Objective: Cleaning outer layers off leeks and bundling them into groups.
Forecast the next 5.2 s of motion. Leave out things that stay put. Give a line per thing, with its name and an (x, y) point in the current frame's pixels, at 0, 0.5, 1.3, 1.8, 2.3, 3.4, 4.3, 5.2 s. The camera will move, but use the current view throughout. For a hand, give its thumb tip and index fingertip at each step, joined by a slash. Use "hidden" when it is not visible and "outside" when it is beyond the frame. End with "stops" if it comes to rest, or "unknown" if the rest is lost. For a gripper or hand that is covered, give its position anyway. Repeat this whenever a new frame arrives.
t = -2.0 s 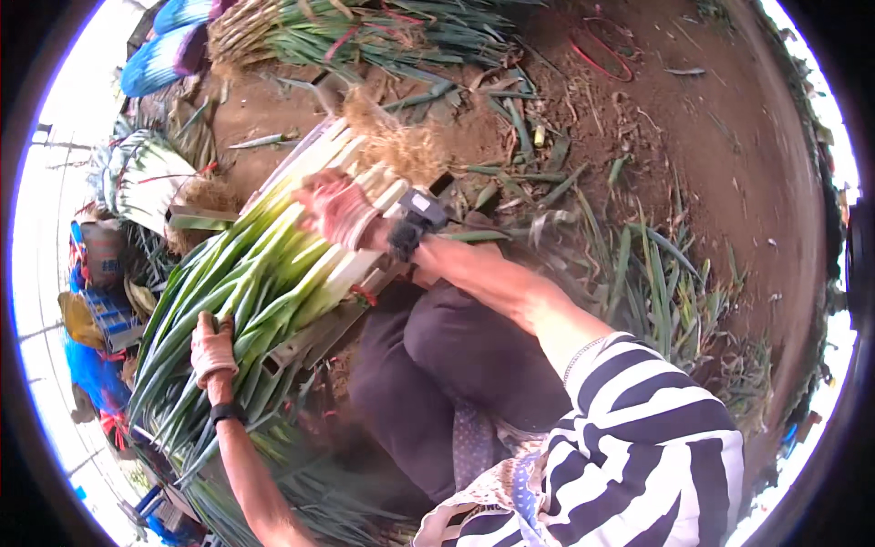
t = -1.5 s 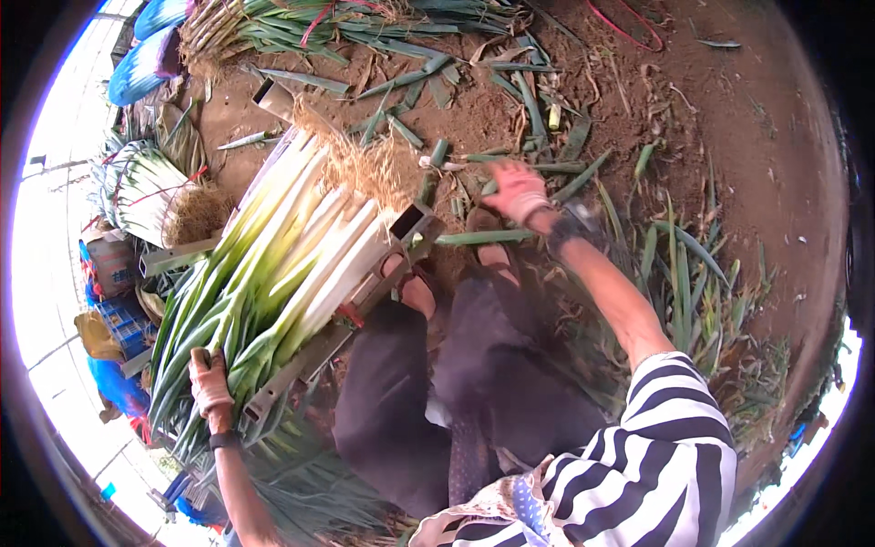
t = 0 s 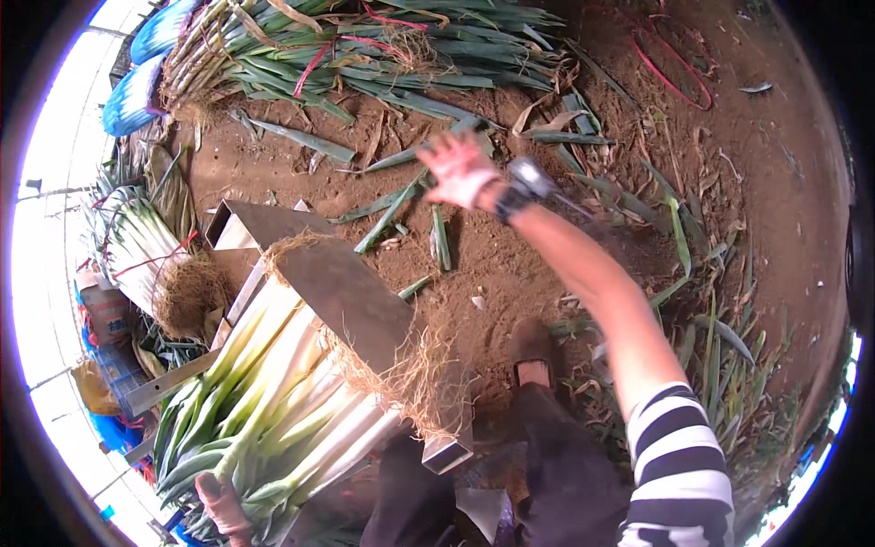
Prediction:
curved green leek leaf scrap: (407, 155) (595, 175) hidden hidden hidden hidden hidden hidden
right hand: (427, 199)/(426, 147) (640, 207)/(641, 182) (622, 218)/(620, 206) (581, 343)/(582, 300) (722, 321)/(738, 303) (604, 287)/(606, 257) (679, 357)/(683, 348) outside

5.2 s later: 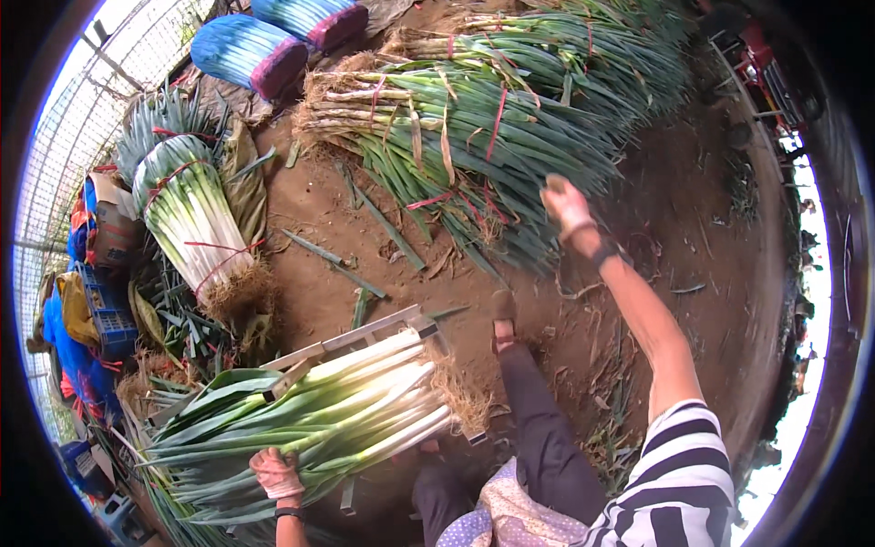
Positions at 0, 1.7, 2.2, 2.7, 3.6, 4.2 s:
unpeeled leek bundle tied with red straps: (458, 126) (441, 148) (489, 223) (622, 312) (575, 292) (559, 317)
left hand: (290, 460)/(275, 460) (356, 127)/(359, 134) (404, 214)/(408, 217) (579, 286)/(585, 282) (577, 365)/(574, 361) (544, 343)/(530, 337)
right hand: (538, 195)/(542, 183) (488, 153)/(487, 148) (573, 208)/(570, 210) (703, 328)/(705, 336) (620, 298)/(620, 292) (582, 363)/(580, 361)

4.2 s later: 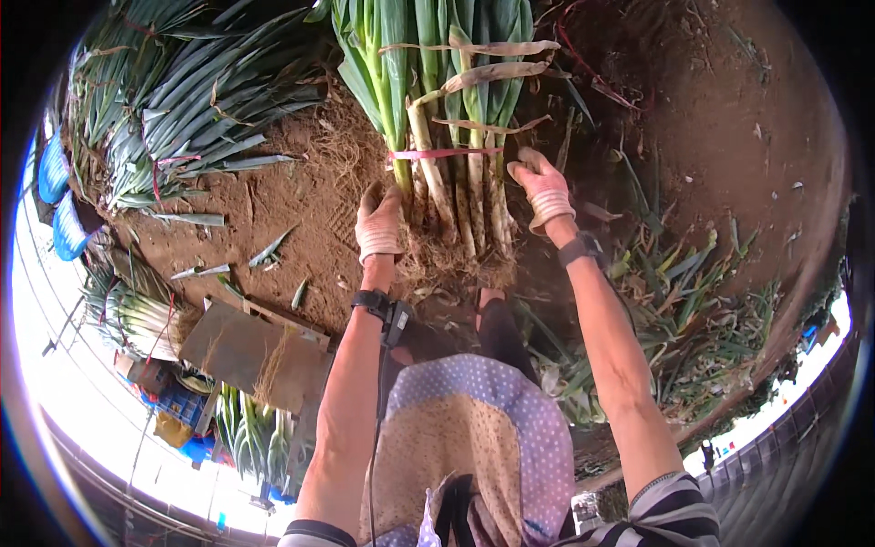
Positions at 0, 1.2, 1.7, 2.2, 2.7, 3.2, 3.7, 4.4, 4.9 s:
unpeeled leek bundle tied with red straps: (443, 96) (422, 107) (448, 88) (514, 89) (542, 88) (580, 75) (608, 85) (525, 121) (528, 100)
left hand: (393, 186)/(380, 181) (380, 157)/(375, 137) (401, 178)/(396, 145) (525, 214)/(519, 183) (510, 205)/(508, 187) (520, 183)/(494, 152) (573, 207)/(551, 158) (466, 228)/(462, 208) (241, 410)/(239, 401)
right hand: (511, 164)/(520, 153) (468, 184)/(469, 162) (498, 168)/(489, 146) (549, 146)/(582, 114) (544, 129)/(584, 96) (607, 120)/(602, 108) (652, 146)/(630, 135) (582, 203)/(594, 181) (561, 199)/(567, 177)

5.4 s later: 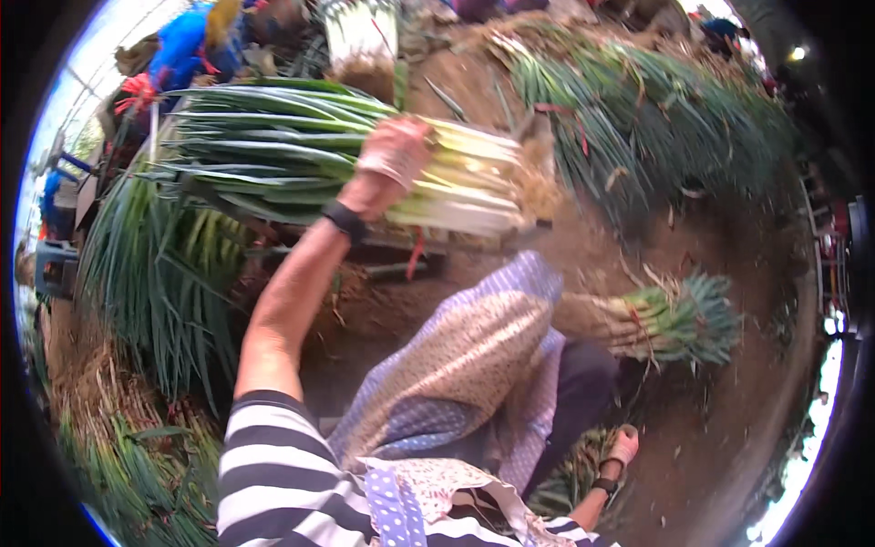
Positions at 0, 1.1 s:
unpeeled leek bundle tied with red straps: (654, 321) (660, 292)
left hand: (428, 152)/(420, 137) (382, 189)/(375, 183)
right hand: (619, 428)/(622, 425) (642, 263)/(640, 261)

